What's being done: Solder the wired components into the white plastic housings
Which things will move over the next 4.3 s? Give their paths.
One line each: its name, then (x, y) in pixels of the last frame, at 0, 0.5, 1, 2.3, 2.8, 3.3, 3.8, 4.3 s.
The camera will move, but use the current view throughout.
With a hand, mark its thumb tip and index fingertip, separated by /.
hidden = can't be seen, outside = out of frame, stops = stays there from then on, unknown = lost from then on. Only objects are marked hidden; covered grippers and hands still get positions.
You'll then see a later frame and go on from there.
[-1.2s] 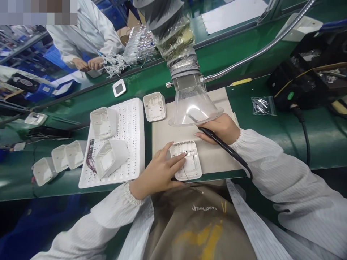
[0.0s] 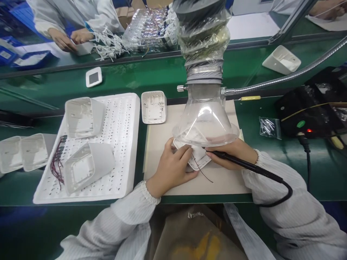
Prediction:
black soldering iron: (233, 159) (233, 160) (232, 159) (231, 162) (229, 166) (228, 155) (227, 154) (225, 157)
left hand: (199, 168)/(196, 151) (198, 167)/(196, 151) (199, 166)/(197, 145) (200, 167)/(196, 148) (200, 167)/(196, 150) (201, 168)/(194, 146) (200, 172)/(196, 138) (200, 173)/(195, 135)
right hand: (207, 154)/(206, 158) (206, 154)/(204, 157) (205, 155)/(201, 155) (204, 155)/(203, 159) (204, 156)/(207, 161) (207, 150)/(209, 155) (205, 155)/(205, 154) (202, 157)/(199, 157)

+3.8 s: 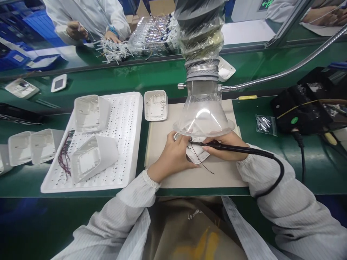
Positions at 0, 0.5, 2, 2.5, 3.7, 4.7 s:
white plastic housing: (194, 147) (194, 148) (194, 149) (191, 159) (82, 86) (82, 86)
white plastic housing: (225, 69) (225, 69) (225, 69) (225, 69) (166, 73) (177, 151)
small component with red and black wires: (195, 153) (195, 154) (194, 154) (190, 164) hidden hidden
left hand: (199, 167)/(195, 134) (199, 168)/(194, 130) (197, 166)/(190, 135) (194, 185)/(185, 149) (165, 68)/(161, 63) (98, 138)/(107, 127)
right hand: (203, 148)/(203, 148) (200, 150)/(198, 150) (203, 145)/(202, 145) (209, 140)/(203, 135) (211, 140)/(205, 132) (209, 138)/(203, 135)

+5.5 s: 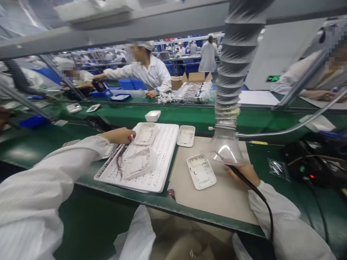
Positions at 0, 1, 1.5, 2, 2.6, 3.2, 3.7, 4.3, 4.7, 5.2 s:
black soldering iron: (239, 173) (238, 175) (239, 177) (244, 181) (242, 191) (242, 196) (243, 200) (242, 197) (242, 200) (241, 199)
white plastic housing: (201, 172) (203, 171) (203, 168) (210, 177) (208, 177) stops
small component with red and black wires: (132, 139) (197, 162) (200, 165) (206, 182) (206, 180) stops
left hand: (132, 143)/(133, 141) (198, 166)/(202, 170) (199, 167)/(200, 164) (210, 190)/(207, 172) (210, 187)/(210, 172) (211, 186)/(211, 176) stops
right hand: (226, 165)/(223, 162) (223, 167)/(221, 162) (223, 167)/(219, 162) (224, 173)/(221, 172) (221, 179)/(226, 186) (219, 180)/(224, 187) (219, 181)/(225, 188) (218, 178)/(225, 187) stops

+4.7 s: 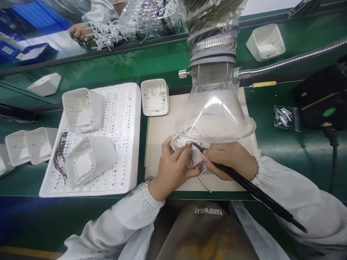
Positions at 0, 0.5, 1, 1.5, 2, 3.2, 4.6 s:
black soldering iron: (241, 181) (240, 182) (239, 182) (244, 163) (237, 165) (238, 166) (240, 154)
white plastic housing: (190, 153) (191, 153) (190, 153) (194, 153) (193, 154) (193, 155) (111, 108)
left hand: (198, 161)/(195, 152) (199, 161)/(196, 152) (199, 161)/(196, 152) (200, 161)/(196, 148) (202, 162)/(195, 140) (197, 159)/(188, 136) (116, 114)/(91, 95)
right hand: (207, 157)/(217, 167) (205, 157)/(214, 166) (205, 158)/(213, 165) (213, 152)/(220, 161) (206, 158)/(210, 161) (204, 155)/(213, 161) (217, 142)/(212, 135)

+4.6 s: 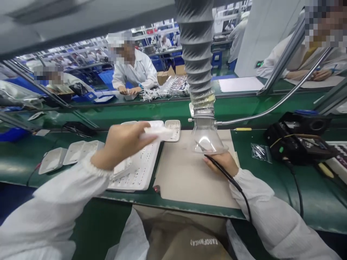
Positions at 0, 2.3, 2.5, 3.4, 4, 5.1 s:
white plastic housing: (156, 132) (137, 116) stops
white plastic housing: (191, 110) (191, 110) (191, 110) (191, 110) (176, 170) (193, 162)
small component with red and black wires: hidden (106, 145) (111, 142) (168, 173) (176, 167) (197, 170)
left hand: (157, 135)/(149, 126) (113, 143)/(111, 141) (117, 146)/(113, 145) (162, 176)/(167, 177) (174, 168)/(176, 168) (203, 179)/(198, 163)
right hand: (205, 158)/(203, 154) (207, 155)/(204, 151) (207, 155)/(205, 150) (204, 156)/(204, 151) (201, 161)/(200, 157) (204, 166)/(207, 171)

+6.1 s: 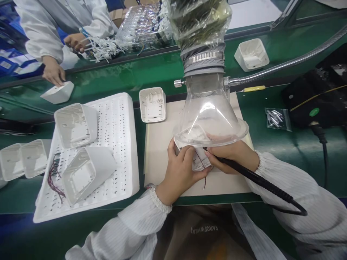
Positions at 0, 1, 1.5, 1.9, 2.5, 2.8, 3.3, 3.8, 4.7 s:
black soldering iron: (239, 168) (241, 175) (235, 182) (239, 169) (243, 153) (238, 161) (234, 163) (236, 165) (236, 156)
white plastic housing: (194, 151) (193, 151) (193, 150) (198, 152) (201, 155) stops
left hand: (209, 165)/(200, 151) (209, 166)/(199, 154) (208, 165)/(200, 152) (211, 171)/(198, 149) (199, 164)/(191, 147) (201, 161)/(193, 142) (201, 159)/(193, 131) (200, 160)/(195, 133) (202, 159)/(195, 135)

